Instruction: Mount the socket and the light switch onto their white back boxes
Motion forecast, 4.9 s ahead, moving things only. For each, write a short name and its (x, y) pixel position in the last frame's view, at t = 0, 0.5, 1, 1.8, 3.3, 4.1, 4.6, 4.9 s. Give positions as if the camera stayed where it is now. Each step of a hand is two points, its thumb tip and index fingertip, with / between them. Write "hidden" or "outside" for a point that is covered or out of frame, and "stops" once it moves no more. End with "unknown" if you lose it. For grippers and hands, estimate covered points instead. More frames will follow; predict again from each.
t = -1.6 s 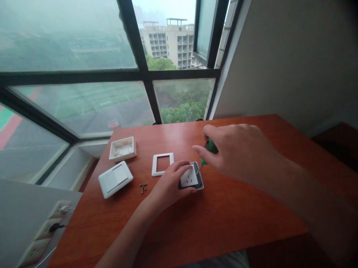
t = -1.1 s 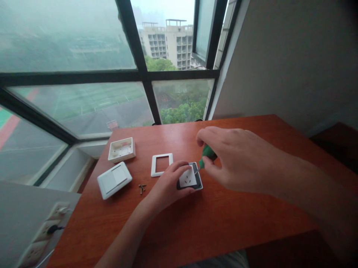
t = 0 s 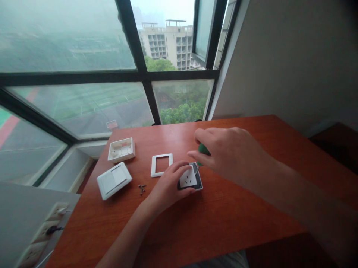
right hand: (194, 152)/(201, 147) (195, 150)/(204, 144) (198, 149)/(202, 138) (199, 148)/(201, 137) (201, 153)/(193, 143) (197, 151)/(196, 141) (198, 149)/(208, 142) (198, 150)/(203, 142)

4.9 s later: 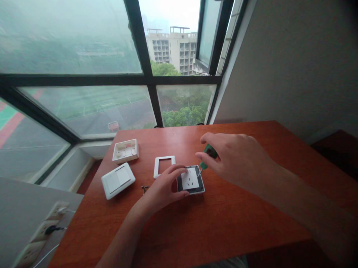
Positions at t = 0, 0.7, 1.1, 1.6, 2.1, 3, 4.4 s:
right hand: (202, 152)/(207, 145) (206, 155)/(199, 147) (209, 150)/(205, 143) (209, 156)/(201, 150) (211, 156)/(201, 150) (204, 153)/(211, 149) (206, 151)/(216, 151)

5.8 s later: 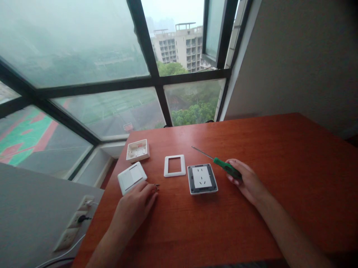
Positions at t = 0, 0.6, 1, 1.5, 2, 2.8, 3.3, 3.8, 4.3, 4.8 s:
small metal screw: hidden hidden hidden (159, 193) (189, 175) hidden hidden hidden hidden hidden
left hand: (155, 193)/(154, 194) (153, 194)/(154, 195) (149, 198)/(152, 199) (157, 196)/(160, 195) (187, 177)/(191, 176) (186, 176)/(190, 182) (191, 176)/(193, 182) stops

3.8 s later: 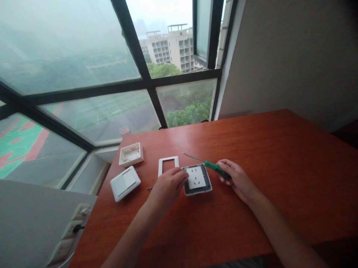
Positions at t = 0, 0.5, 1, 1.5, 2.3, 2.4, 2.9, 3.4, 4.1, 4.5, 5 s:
green-handled screwdriver: (213, 167) (212, 167) (212, 167) (213, 167) (219, 160) (222, 156) (206, 157) (204, 158) (187, 155) stops
left hand: (186, 177)/(188, 181) (187, 178)/(189, 183) (185, 179)/(188, 182) (184, 178)/(187, 182) (189, 185)/(187, 170) (194, 193)/(188, 168) (196, 196)/(191, 168) (196, 196)/(192, 168) (197, 195)/(193, 170) (189, 178)/(189, 171) (189, 175)/(191, 178)
right hand: (219, 163)/(218, 167) (219, 163)/(218, 167) (219, 163)/(218, 167) (220, 163)/(218, 167) (229, 159)/(226, 159) (232, 157)/(230, 153) (204, 156)/(206, 151) (201, 157)/(203, 152) (173, 159)/(187, 150) (183, 152)/(188, 146) (180, 154)/(177, 148)

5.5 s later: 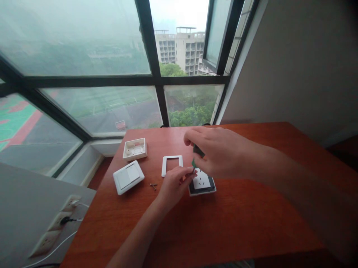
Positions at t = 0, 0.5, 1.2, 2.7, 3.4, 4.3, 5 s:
left hand: (194, 175)/(196, 177) (196, 197)/(197, 169) stops
right hand: (195, 152)/(190, 148) (197, 152)/(191, 148) (192, 158)/(197, 154) (190, 153)/(195, 148) (187, 151)/(192, 148) (187, 152)/(194, 149) (193, 155)/(192, 151)

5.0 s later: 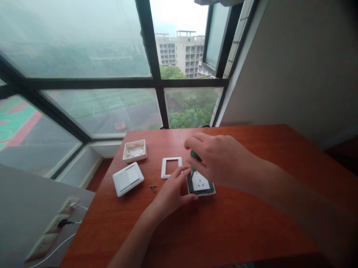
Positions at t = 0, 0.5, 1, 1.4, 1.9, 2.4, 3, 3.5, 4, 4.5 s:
green-handled screwdriver: (195, 157) (197, 159) (198, 157) (196, 159) (195, 159) (196, 158) (197, 159) (194, 159) (213, 141) (214, 163)
right hand: (193, 157)/(192, 153) (192, 154)/(196, 152) (192, 155)/(197, 151) (195, 159)/(192, 156) (197, 159)/(191, 154) (191, 159)/(195, 154) (188, 157)/(202, 157) (192, 160)/(193, 160) (206, 144)/(212, 142) (220, 163)/(219, 165)

